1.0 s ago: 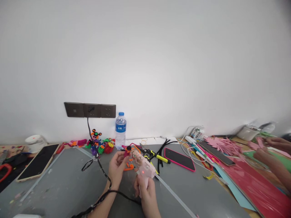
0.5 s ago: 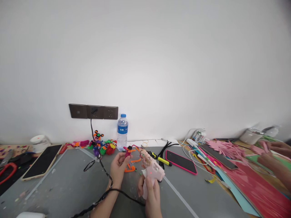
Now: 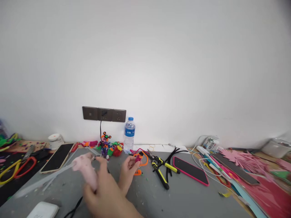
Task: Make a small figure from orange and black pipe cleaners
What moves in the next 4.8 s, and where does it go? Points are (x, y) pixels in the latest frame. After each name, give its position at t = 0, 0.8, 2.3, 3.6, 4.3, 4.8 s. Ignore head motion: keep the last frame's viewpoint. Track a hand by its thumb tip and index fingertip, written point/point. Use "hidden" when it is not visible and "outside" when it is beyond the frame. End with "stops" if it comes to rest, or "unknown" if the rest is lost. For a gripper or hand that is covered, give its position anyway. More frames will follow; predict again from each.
pink hot glue gun: (85, 166) (81, 171) stops
magenta pipe cleaner figure body: (138, 157) (133, 153) (132, 155) (137, 158) stops
orange and black pipe cleaner piece: hidden hidden (149, 152) (140, 154) stops
left hand: (141, 162)/(139, 162) (133, 156)/(133, 156) (134, 157)/(132, 157) (140, 161)/(138, 161) stops
right hand: (88, 188)/(95, 161) (118, 179)/(117, 176) (153, 152)/(153, 154) (145, 156)/(145, 160) stops

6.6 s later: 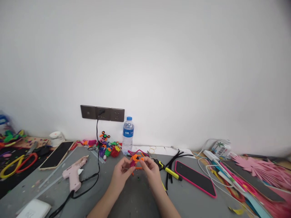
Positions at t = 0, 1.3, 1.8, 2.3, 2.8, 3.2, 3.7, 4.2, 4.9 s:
left hand: (136, 166)/(131, 168) (136, 166)/(133, 168) (136, 166)/(133, 167) (136, 164)/(134, 165) stops

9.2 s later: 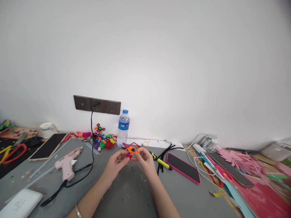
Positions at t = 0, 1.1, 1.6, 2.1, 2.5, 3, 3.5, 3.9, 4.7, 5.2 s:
left hand: (131, 157)/(130, 156) (126, 152)/(125, 151) (126, 153)/(125, 153) (126, 152)/(124, 154) stops
right hand: (136, 152)/(137, 154) (131, 155)/(133, 155) (129, 158)/(131, 153) (133, 154)/(134, 154) stops

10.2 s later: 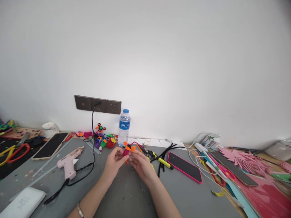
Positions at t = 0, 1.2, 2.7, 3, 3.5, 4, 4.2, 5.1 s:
magenta pipe cleaner figure body: (126, 153) (139, 150) (131, 161) (128, 160) (128, 155) (127, 156) (127, 155) (129, 158)
orange and black pipe cleaner piece: (129, 147) (139, 143) (128, 162) (125, 162) (128, 160) (125, 160) stops
yellow and black pliers: (154, 157) (154, 157) (154, 157) (151, 158) (150, 159) (167, 158) (162, 157) (146, 167)
left hand: (128, 155)/(122, 156) (126, 152)/(126, 155) (131, 162)/(132, 158) (130, 159)/(127, 162) (129, 157)/(131, 155) (129, 157)/(128, 158) (129, 156)/(129, 156) (127, 160)/(130, 158)
right hand: (133, 154)/(132, 152) (141, 148)/(142, 150) (134, 159)/(133, 154) (147, 155)/(146, 151) (156, 171)/(154, 155) (163, 162)/(164, 152) (157, 163)/(158, 154) (149, 172)/(147, 160)

